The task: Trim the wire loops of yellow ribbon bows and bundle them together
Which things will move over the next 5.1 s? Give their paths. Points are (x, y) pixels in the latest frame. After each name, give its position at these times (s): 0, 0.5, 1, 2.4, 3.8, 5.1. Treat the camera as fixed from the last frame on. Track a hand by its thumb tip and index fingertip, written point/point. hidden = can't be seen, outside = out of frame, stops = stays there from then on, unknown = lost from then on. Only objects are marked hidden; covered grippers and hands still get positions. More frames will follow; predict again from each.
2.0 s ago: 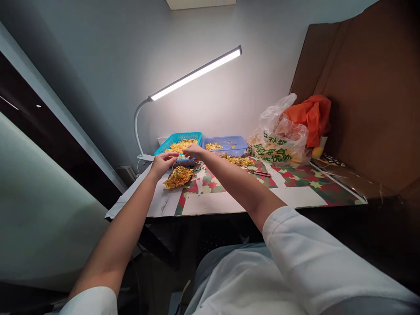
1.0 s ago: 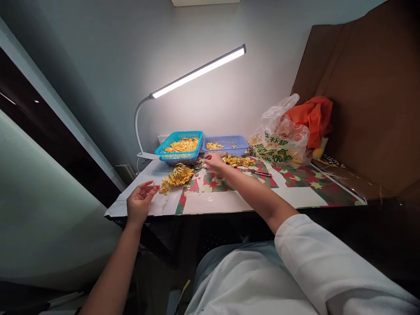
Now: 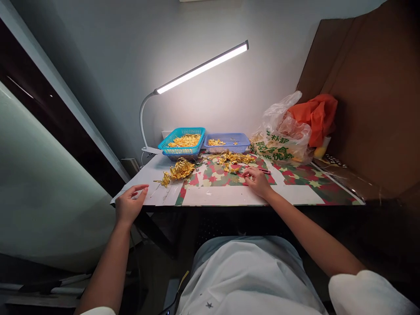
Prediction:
small red-handled cutters: (264, 171) (253, 168) (249, 161) (244, 185) stops
yellow ribbon bow: hidden (228, 167) (224, 166) (233, 184) stops
left hand: (146, 188)/(147, 187) (219, 176)/(217, 173) (228, 167)/(227, 162) (239, 191)/(238, 182) stops
right hand: (247, 177)/(243, 179) (250, 170)/(247, 171) (247, 163)/(245, 161) (239, 188)/(243, 186) (238, 189)/(244, 189) (238, 188)/(243, 191)

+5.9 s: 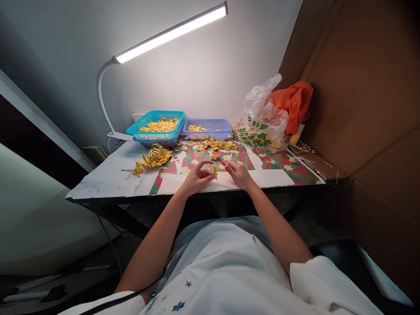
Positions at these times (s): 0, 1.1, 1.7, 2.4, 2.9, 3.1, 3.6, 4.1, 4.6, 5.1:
small red-handled cutters: (224, 164) (223, 172) (223, 170) (225, 163) (230, 162) (231, 162) (226, 152) (227, 151) (229, 159) (230, 161)
yellow ribbon bow: (215, 172) (216, 173) (216, 172) (214, 170) (213, 172) (215, 172) (201, 172) (199, 174) hidden hidden
yellow ribbon bow: (215, 158) (215, 158) (215, 158) (215, 158) (215, 158) (215, 158) (214, 157) (211, 161) (212, 166) (210, 168)
left hand: (218, 176)/(214, 165) (216, 179)/(214, 177) (215, 179)/(214, 178) (216, 175)/(209, 170) (218, 176)/(213, 174) (215, 172)/(211, 172) (201, 162)/(205, 160) (204, 161)/(199, 153) (212, 169)/(209, 162) (212, 169)/(208, 166)
right hand: (224, 164)/(227, 173) (220, 172)/(228, 179) (220, 171)/(230, 179) (225, 164)/(231, 173) (215, 168)/(228, 168) (216, 168)/(229, 168) (217, 158)/(226, 153) (213, 158)/(225, 157) (216, 166)/(226, 165) (212, 169)/(225, 167)

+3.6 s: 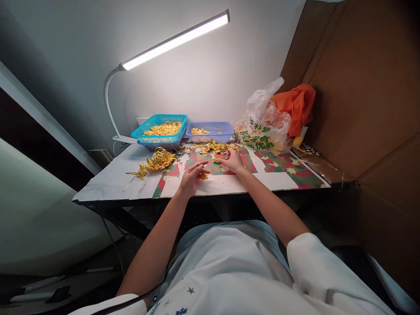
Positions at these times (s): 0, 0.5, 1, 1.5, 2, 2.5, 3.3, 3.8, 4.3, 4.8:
small red-handled cutters: (229, 155) (229, 155) (231, 163) (233, 164) (232, 164) (233, 165) (237, 163) (221, 175) stops
yellow ribbon bow: (217, 160) (214, 165) (215, 169) (213, 171) (212, 173) (214, 172) (217, 169) (213, 167) (213, 168) (215, 169)
left hand: (204, 165)/(208, 164) (207, 165)/(202, 157) (215, 173)/(212, 166) (215, 172)/(211, 170) (213, 169)/(212, 173) (210, 170)/(212, 170) (217, 175)/(213, 171) (212, 171)/(208, 168) (214, 174)/(209, 172) (215, 175)/(211, 173)
right hand: (219, 161)/(229, 156) (216, 162)/(228, 161) (219, 169)/(229, 169) (215, 172)/(228, 171) (215, 174)/(229, 171) (216, 174)/(229, 171) (223, 168)/(233, 168) (220, 179)/(222, 183) (220, 175)/(219, 177) (221, 174)/(219, 176)

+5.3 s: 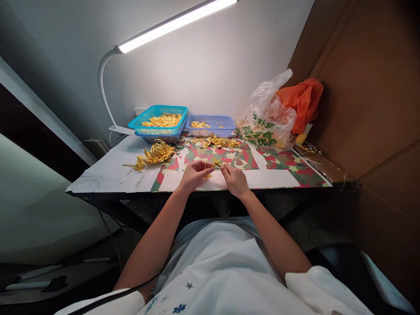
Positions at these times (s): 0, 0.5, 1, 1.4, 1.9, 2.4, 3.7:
small red-handled cutters: (222, 168) (226, 165) (231, 167) (233, 155) (213, 153) (211, 142) (231, 156)
yellow ribbon bow: hidden hidden hidden hidden hidden (205, 145) (217, 167)
left hand: (217, 169)/(212, 167) (215, 167)/(211, 164) (214, 165)/(210, 163) (213, 165)/(212, 161) (213, 165)/(212, 162) (204, 159)/(204, 159) (212, 165)/(211, 160)
right hand: (221, 167)/(221, 175) (224, 165)/(224, 172) (220, 170)/(229, 174) (222, 156)/(224, 160) (204, 160)/(211, 161) (206, 138)/(208, 137) (224, 159)/(228, 162)

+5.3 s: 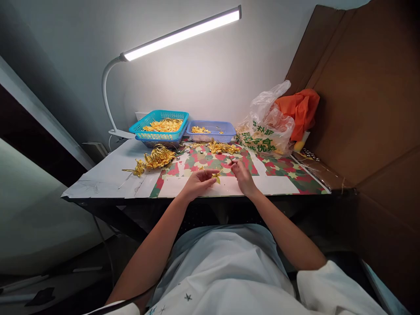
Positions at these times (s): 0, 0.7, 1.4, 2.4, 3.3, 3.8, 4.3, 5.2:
small red-handled cutters: (232, 162) (224, 177) (224, 177) (223, 177) (228, 172) (226, 174) (226, 175) (231, 169)
left hand: (220, 179)/(220, 173) (220, 180)/(220, 172) (220, 181)/(221, 172) (220, 181)/(221, 171) (219, 180)/(218, 165) (219, 179)/(217, 169) (219, 179)/(211, 178) (218, 178)/(210, 175)
right hand: (229, 165)/(227, 169) (222, 180)/(225, 178) (223, 180)/(226, 179) (222, 180)/(225, 177) (227, 174)/(227, 175) (225, 175)/(225, 179) (222, 175)/(223, 181) (223, 172)/(224, 171)

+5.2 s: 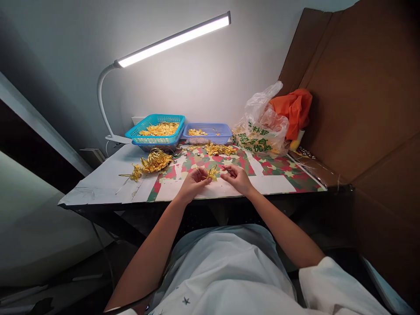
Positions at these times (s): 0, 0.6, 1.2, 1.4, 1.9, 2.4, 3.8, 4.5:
small red-handled cutters: (227, 171) (221, 168) (224, 162) (226, 162) (216, 160) hidden (224, 171) (224, 171)
yellow ribbon bow: hidden (209, 178) (206, 175) (205, 172) (207, 171) (193, 159) hidden hidden
yellow ribbon bow: (213, 173) (212, 176) (220, 173) (222, 171) (209, 171) hidden hidden hidden
yellow ribbon bow: hidden hidden hidden hidden hidden (209, 149) (214, 169) (214, 169)
left hand: (214, 179)/(206, 177) (210, 173)/(203, 167) (207, 169)/(204, 170) (213, 173)/(208, 169) (209, 161)/(209, 161) (192, 152)/(197, 150) (214, 172)/(209, 166) (214, 175)/(209, 167)
right hand: (220, 174)/(221, 173) (209, 168)/(215, 172) (215, 166)/(220, 171) (218, 165)/(223, 169) (207, 161)/(209, 159) (207, 146)/(209, 145) (220, 171)/(223, 174) (220, 172)/(223, 175)

